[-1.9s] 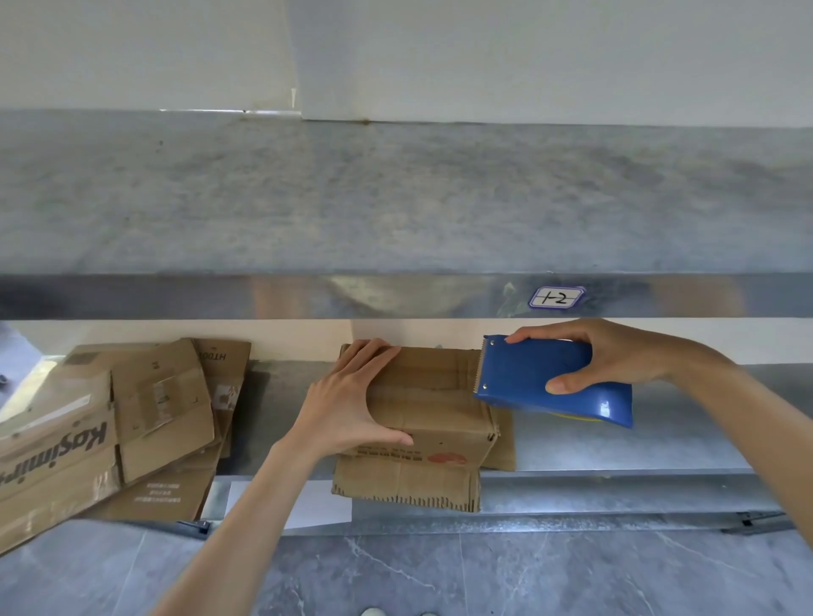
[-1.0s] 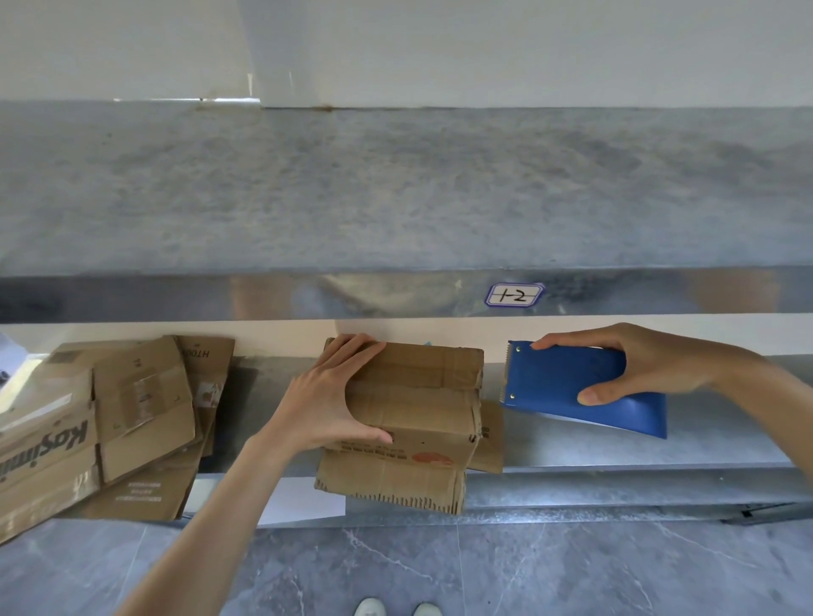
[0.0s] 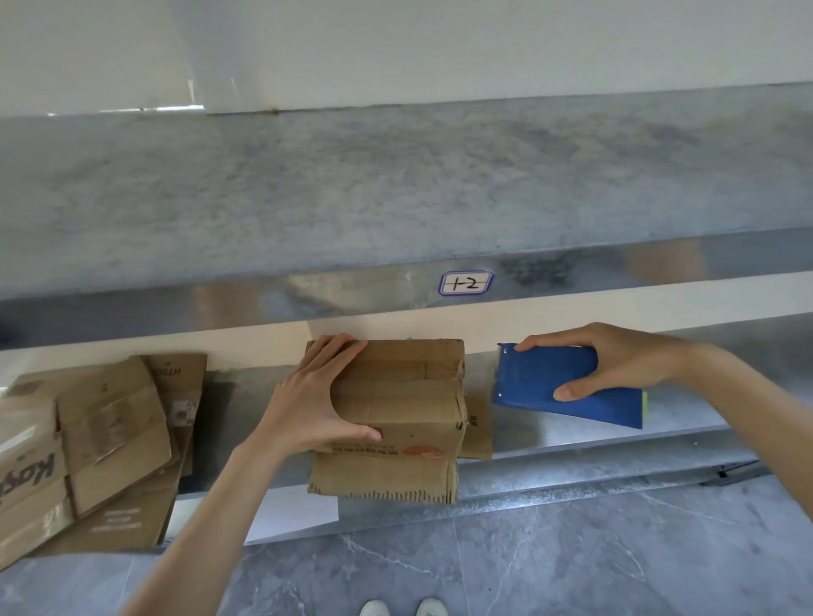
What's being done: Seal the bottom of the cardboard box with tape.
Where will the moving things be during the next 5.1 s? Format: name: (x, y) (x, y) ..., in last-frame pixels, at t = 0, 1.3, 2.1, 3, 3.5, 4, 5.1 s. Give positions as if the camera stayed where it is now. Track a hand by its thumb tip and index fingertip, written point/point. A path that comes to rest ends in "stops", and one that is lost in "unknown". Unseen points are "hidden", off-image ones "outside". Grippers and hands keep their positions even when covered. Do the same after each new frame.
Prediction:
small brown cardboard box: (387, 411) (347, 419) stops
blue tape dispenser: (568, 384) (510, 377) (500, 369) (501, 372) stops
left hand: (383, 435)/(365, 335) (342, 445)/(320, 341) (340, 445)/(315, 345) (340, 444)/(315, 348) (339, 447)/(315, 348) (340, 447)/(314, 347) (318, 383)/(282, 337)
right hand: (551, 397)/(515, 349) (489, 389)/(488, 341) (483, 386)/(498, 332) (460, 337)/(466, 330) (423, 368)/(426, 347) (425, 386)/(432, 367) (351, 377)/(395, 327)

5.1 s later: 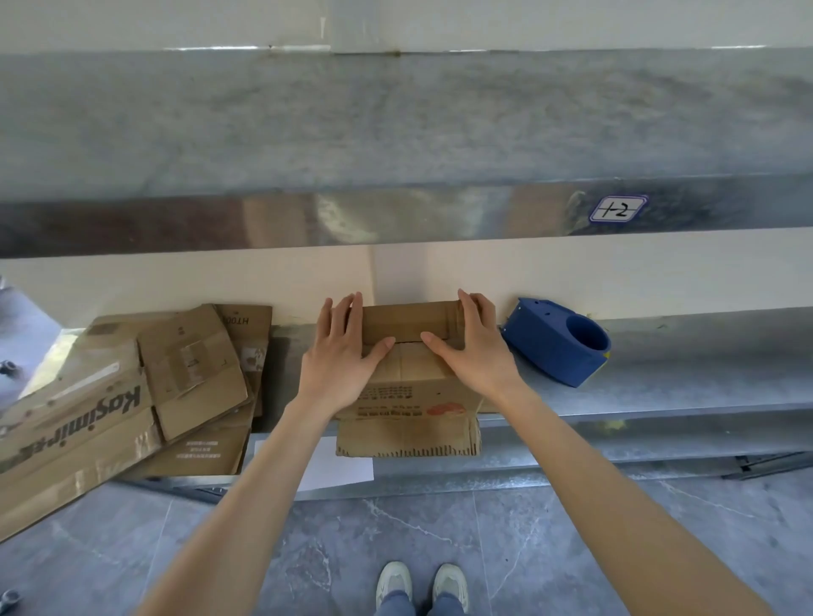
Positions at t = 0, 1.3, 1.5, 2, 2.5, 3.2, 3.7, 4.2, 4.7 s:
small brown cardboard box: (409, 372) (406, 371) (406, 371) (407, 372) (406, 372) (405, 371) (407, 372) (417, 369) (426, 361)
left hand: (390, 334)/(354, 290) (398, 343)/(334, 299) (401, 344)/(333, 299) (393, 349)/(339, 297) (371, 328)/(344, 304) (348, 324)/(342, 302) (351, 325)/(340, 300) (350, 347)/(305, 350) (420, 349)/(356, 353)
right hand: (422, 330)/(462, 287) (417, 335)/(474, 292) (414, 337)/(475, 291) (432, 333)/(476, 282) (453, 315)/(464, 292) (449, 311)/(463, 288) (468, 310)/(465, 291) (459, 306)/(463, 293) (461, 325)/(476, 309)

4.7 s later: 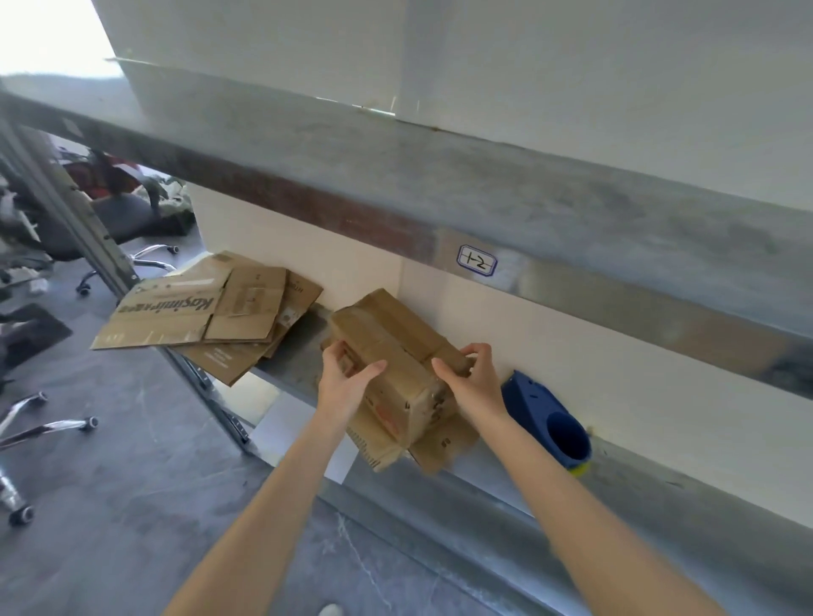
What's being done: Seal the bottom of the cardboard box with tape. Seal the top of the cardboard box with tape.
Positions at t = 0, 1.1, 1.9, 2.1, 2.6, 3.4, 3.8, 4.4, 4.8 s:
small brown cardboard box: (391, 371) (410, 376) (407, 375) (409, 377) (404, 373) stops
blue tape dispenser: (546, 422) (536, 425) (536, 422) (540, 411) (518, 413) (486, 430) (521, 421) (534, 414) (527, 414)
left hand: (388, 357)/(347, 341) (412, 370)/(411, 333) (393, 379)/(399, 350) (401, 380)/(406, 352) (452, 379)/(467, 352) (409, 393)/(443, 374) (386, 388)/(392, 368) (406, 391)/(406, 365) (407, 390)/(413, 364)
right hand: (435, 358)/(459, 354) (523, 442)/(536, 387) (523, 426)/(530, 374) (528, 415)/(538, 364) (518, 441)/(509, 373) (486, 450)/(464, 385) (518, 431)/(489, 388) (527, 421)/(495, 380) (524, 416)/(497, 375)

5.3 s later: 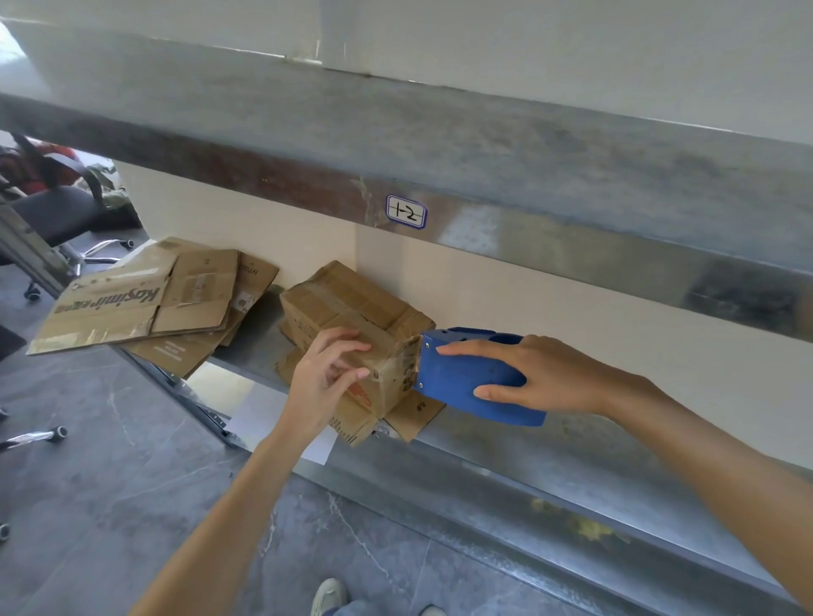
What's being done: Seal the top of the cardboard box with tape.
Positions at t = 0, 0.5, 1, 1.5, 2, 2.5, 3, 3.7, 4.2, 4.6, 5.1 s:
small brown cardboard box: (356, 343) (354, 342) (348, 341) (344, 340) (344, 339) (347, 343) (352, 350) (329, 369) stops
blue tape dispenser: (480, 376) (478, 375) (473, 376) (469, 375) (472, 373) (472, 371) (486, 389) (419, 394) (454, 380) (465, 374) (493, 363)
left hand: (370, 370)/(373, 352) (364, 361)/(367, 342) (368, 360)/(368, 351) (378, 376)/(368, 350) (372, 366)/(368, 350) (378, 387)/(366, 350) (403, 393)/(391, 355) (330, 421)/(332, 377) stops
right hand: (475, 382)/(442, 344) (472, 380)/(441, 342) (471, 378)/(442, 335) (468, 378)/(439, 336) (473, 378)/(441, 336) (465, 378)/(433, 335) (482, 415)/(442, 351) (417, 415)/(365, 361) (458, 399)/(405, 352) (468, 394)/(419, 347) (497, 383)/(452, 335)

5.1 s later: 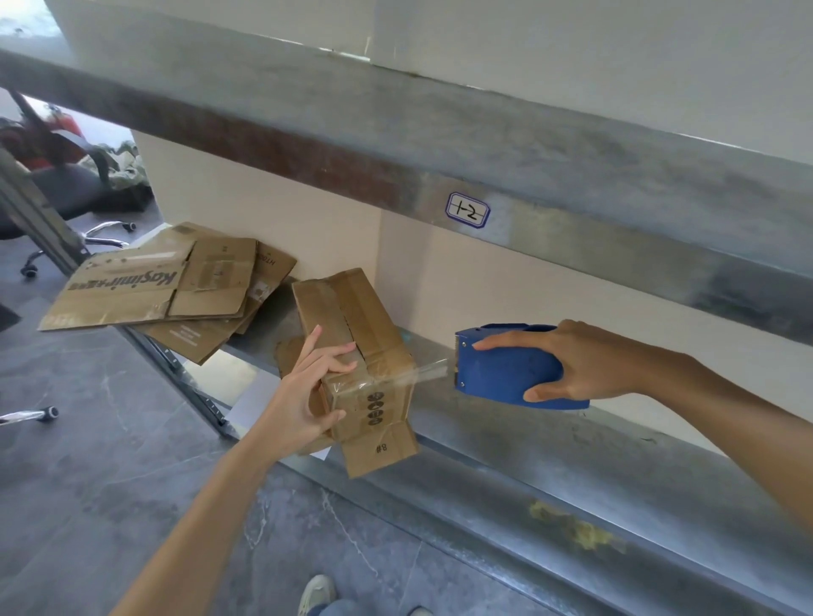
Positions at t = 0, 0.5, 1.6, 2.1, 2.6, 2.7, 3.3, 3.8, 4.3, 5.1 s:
blue tape dispenser: (520, 366) (510, 367) (503, 383) (501, 387) (502, 387) (502, 387) (503, 385) (500, 385) (514, 378) (514, 378)
left hand: (347, 417)/(354, 371) (349, 418)/(355, 371) (349, 418)/(353, 375) (349, 420)/(352, 374) (348, 418)/(352, 373) (350, 418)/(352, 373) (351, 417)/(353, 373) (350, 417)/(354, 371) (349, 416)/(354, 370) (367, 399)/(357, 365)
right hand: (521, 386)/(481, 336) (506, 385)/(467, 335) (486, 401)/(493, 345) (482, 407)/(498, 344) (483, 401)/(500, 341) (483, 399)/(500, 341) (486, 399)/(502, 345) (490, 393)/(509, 354) (427, 367)/(429, 329) (408, 374)/(400, 334)

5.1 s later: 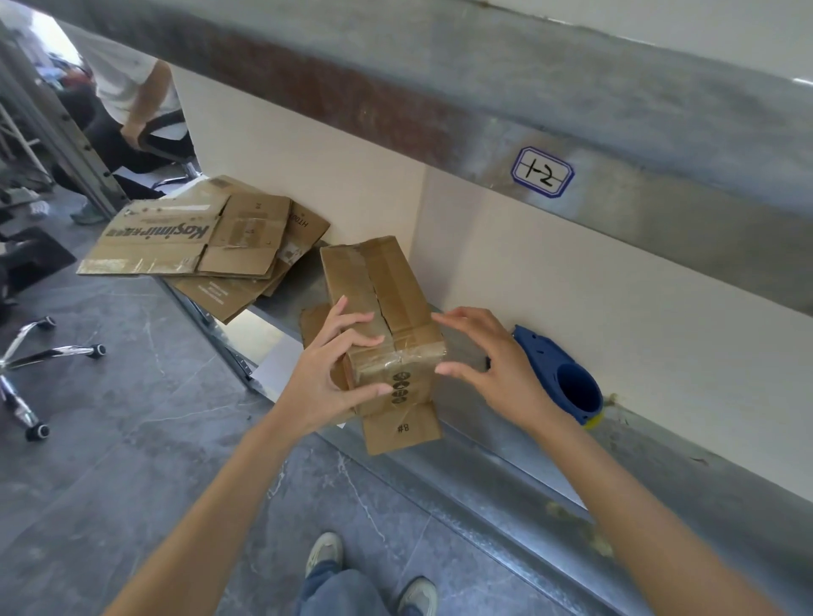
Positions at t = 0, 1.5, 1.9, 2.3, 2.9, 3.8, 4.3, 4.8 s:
left hand: (391, 381)/(383, 343) (365, 352)/(383, 339) (355, 358)/(382, 337) (367, 354)/(381, 340) (384, 373)/(385, 340) (397, 366)/(380, 344) (374, 390)/(383, 342) (389, 373)/(380, 343)
right hand: (438, 360)/(433, 316) (431, 333)/(430, 311) (448, 340)/(433, 314) (429, 333)/(430, 314) (431, 367)/(422, 316) (400, 367)/(418, 328) (438, 373)/(421, 322) (419, 365)/(420, 327)

